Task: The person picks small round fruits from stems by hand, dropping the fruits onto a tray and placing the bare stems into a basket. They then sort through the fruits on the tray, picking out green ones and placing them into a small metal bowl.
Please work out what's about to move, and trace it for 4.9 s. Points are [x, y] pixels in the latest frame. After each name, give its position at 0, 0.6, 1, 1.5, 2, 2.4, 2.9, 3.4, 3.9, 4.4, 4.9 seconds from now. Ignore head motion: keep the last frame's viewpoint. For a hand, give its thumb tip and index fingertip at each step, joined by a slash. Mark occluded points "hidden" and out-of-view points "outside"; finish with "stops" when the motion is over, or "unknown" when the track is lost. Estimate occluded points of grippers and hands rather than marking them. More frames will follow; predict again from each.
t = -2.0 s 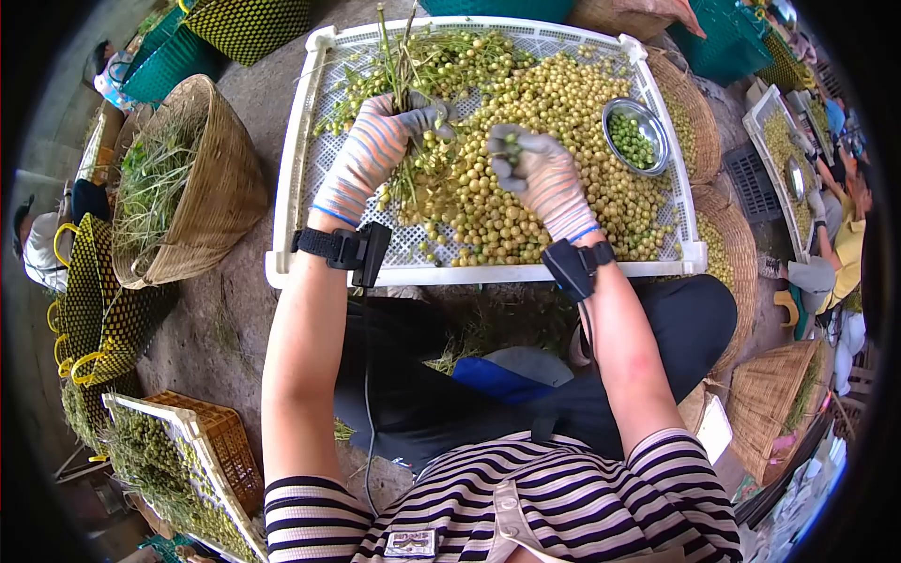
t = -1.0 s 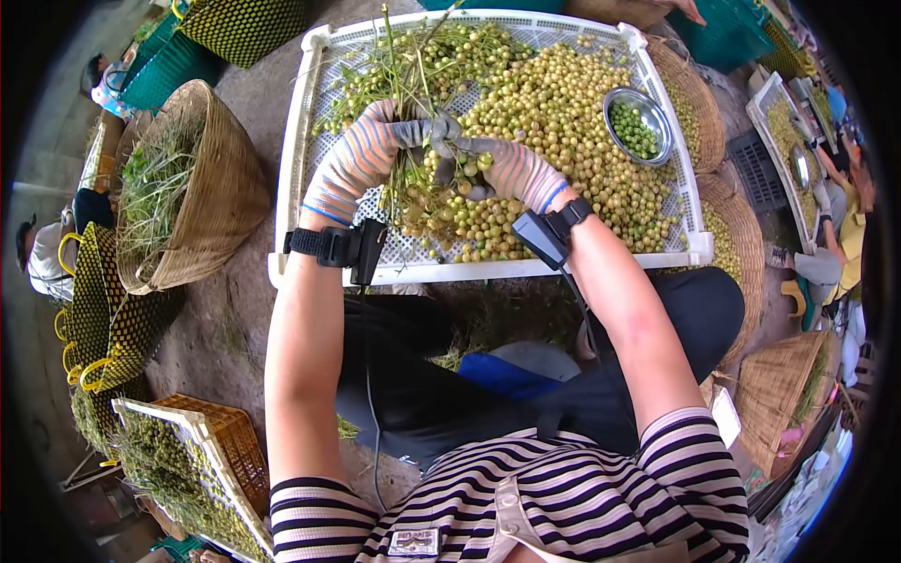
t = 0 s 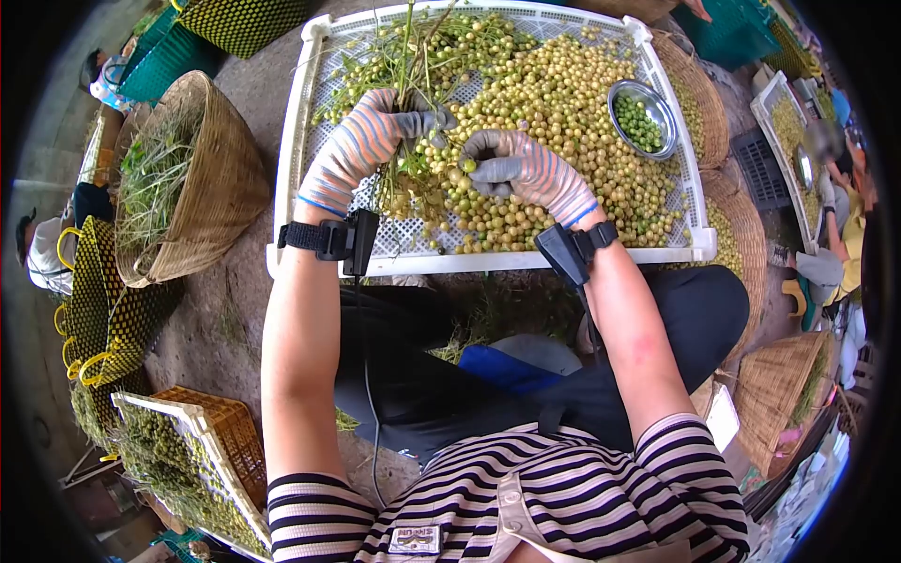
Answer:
bunch of fruit stems: [408, 113] [389, 109] [392, 105] [400, 108] [400, 103] [406, 110] [382, 97] [404, 98] [373, 83] [369, 86] [366, 87]
handful of small green fruits: [476, 166] [524, 160] [575, 140] [587, 139] hidden hidden hidden hidden hidden hidden hidden
left hand: [430, 117]/[434, 116] [414, 96]/[413, 96] [415, 100]/[414, 100] [425, 105]/[426, 104] [432, 99]/[436, 97] [431, 110]/[430, 105] [411, 79]/[416, 80] [434, 87]/[436, 87] [403, 62]/[405, 64] [394, 63]/[398, 66] [389, 58]/[391, 61]
right hand: [476, 172]/[469, 165] [516, 144]/[502, 143] [559, 114]/[555, 111] [579, 113]/[567, 108] [501, 133]/[492, 85] [451, 140]/[475, 138] [496, 135]/[499, 108] [443, 144]/[455, 133] [493, 144]/[487, 119] [436, 145]/[445, 134] [461, 134]/[485, 123]

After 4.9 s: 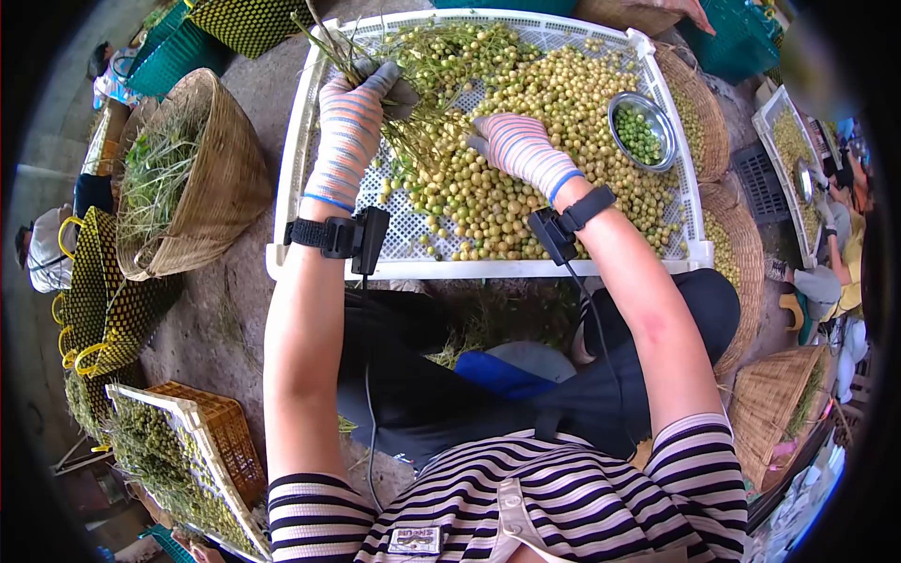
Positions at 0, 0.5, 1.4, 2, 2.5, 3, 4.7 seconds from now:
bunch of fruit stems: [369, 93] [353, 91] [358, 97] [369, 99] [360, 97] [341, 100] hidden
left hand: [393, 65]/[395, 68] [374, 65]/[379, 67] [367, 72]/[381, 77] [374, 68]/[384, 75] [366, 66]/[372, 70] [335, 71]/[340, 71] [339, 372]/[336, 364]
right hand: [461, 142]/[486, 132] [457, 144]/[450, 94] [441, 147]/[424, 114] [455, 150]/[452, 136] [467, 129]/[478, 121] [494, 134]/[504, 119] [455, 98]/[452, 96]

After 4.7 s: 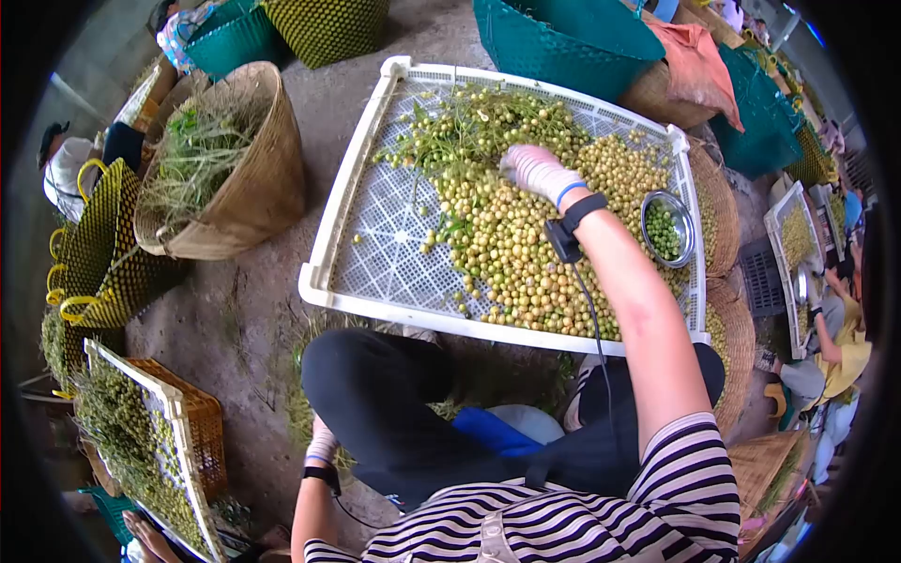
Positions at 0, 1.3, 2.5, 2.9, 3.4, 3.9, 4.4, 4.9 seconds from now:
branching green fruit stalk: hidden [451, 157] [454, 167] [463, 172] [452, 173] [463, 167] stops
left hand: [341, 401]/[337, 393] [455, 154]/[459, 146] [465, 157]/[463, 154] [475, 160]/[477, 161] [464, 151]/[462, 146] [485, 158]/[480, 149] [478, 163]/[479, 169] [483, 167]/[487, 175]
right hand: [513, 169]/[508, 166] [485, 201]/[466, 173] [499, 201]/[493, 192] [448, 218]/[448, 196] [463, 211]/[472, 195] [472, 207]/[483, 200] [490, 205]/[490, 186] [471, 214]/[466, 193]

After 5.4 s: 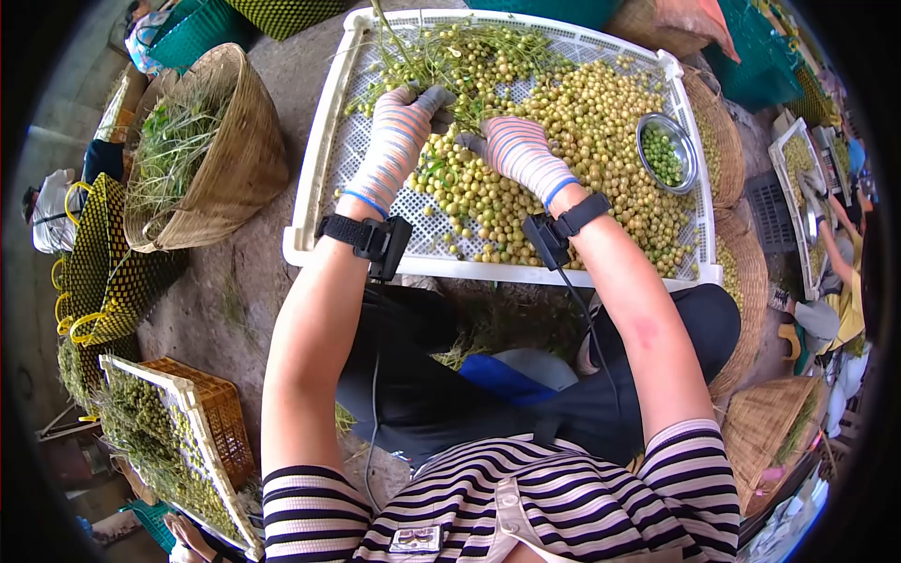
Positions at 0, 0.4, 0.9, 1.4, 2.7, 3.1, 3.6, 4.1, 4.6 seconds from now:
branching green fruit stalk: [427, 99] [428, 93] [431, 97] [418, 87] [353, 84] [378, 66] [434, 75] [431, 75] [437, 88]
left hand: [442, 88]/[447, 95] [440, 84]/[447, 90] [441, 84]/[446, 89] [428, 76]/[437, 83] [365, 74]/[366, 74] [398, 68]/[400, 65] [479, 89]/[473, 77] [468, 90]/[459, 87] [459, 98]/[452, 99]
right hand: [466, 142]/[486, 137] [482, 154]/[497, 122] [462, 132]/[476, 129] [493, 130]/[504, 123] [487, 120]/[483, 117] [488, 44]/[480, 39] [472, 76]/[471, 66] [471, 89]/[469, 85] [462, 150]/[463, 134]

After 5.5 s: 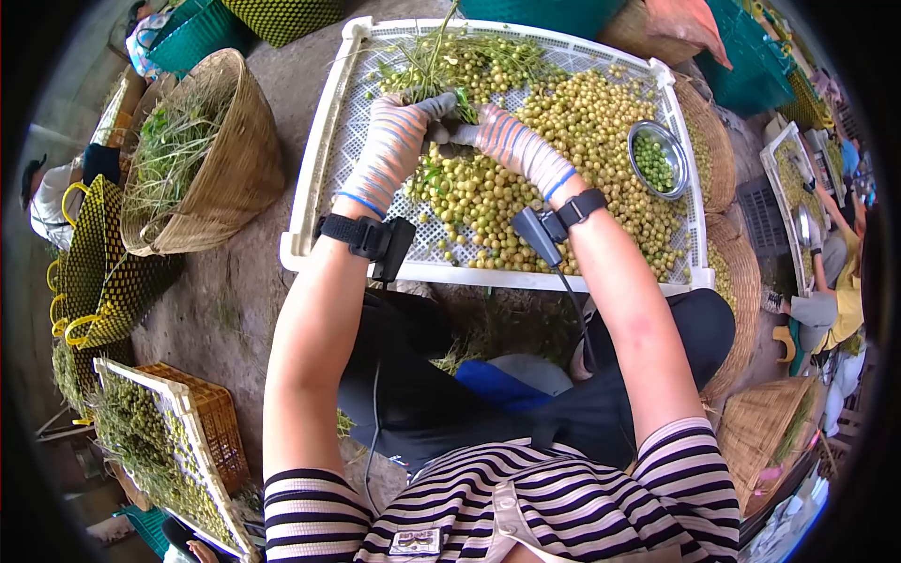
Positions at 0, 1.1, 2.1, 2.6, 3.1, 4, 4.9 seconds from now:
branching green fruit stalk: [427, 93] [362, 92] hidden hidden hidden hidden hidden
bunch of long green fruit stems: hidden hidden [468, 78] [419, 82] [373, 78] [317, 94] [445, 81]
left hand: [453, 98]/[448, 104] [379, 72]/[385, 74] [407, 92]/[407, 95] [455, 87]/[452, 90] [389, 65]/[402, 70] [341, 69]/[346, 82] [493, 89]/[489, 67]
right hand: [441, 135]/[436, 125] [430, 152]/[440, 157] [483, 110]/[493, 117] [484, 90]/[477, 66] [454, 103]/[450, 90] [471, 87]/[468, 81] outside

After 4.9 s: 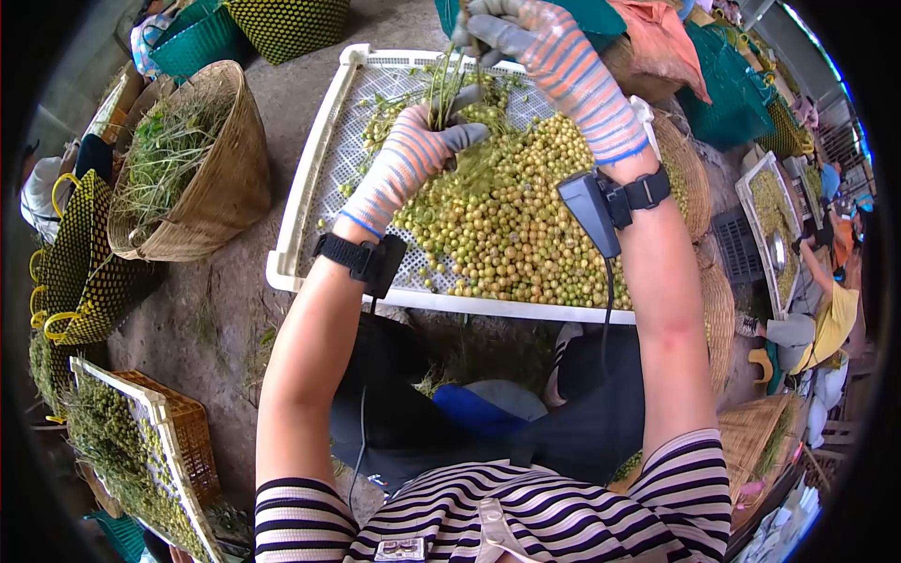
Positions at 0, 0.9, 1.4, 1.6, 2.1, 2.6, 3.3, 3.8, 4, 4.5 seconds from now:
bunch of long green fruit stems: [439, 118] [420, 116] [411, 125] [418, 123] [387, 118] [440, 143] [400, 135] [376, 131] [346, 129] [336, 124]
left hand: [481, 127]/[479, 106] [452, 114]/[452, 118] [441, 112]/[438, 115] [446, 112]/[444, 114] [421, 99]/[425, 102] [466, 135]/[466, 142] [432, 121]/[438, 127] [407, 120]/[412, 130] [376, 113]/[371, 119] [365, 108]/[363, 106]
right hand: [476, 26]/[474, 28] [435, 159]/[432, 144] [463, 161]/[471, 140] [484, 172]/[489, 146] [448, 169]/[452, 155] [468, 161]/[472, 150] [505, 180]/[512, 162] [467, 180]/[483, 185] [475, 130]/[476, 126] [442, 56]/[443, 49]

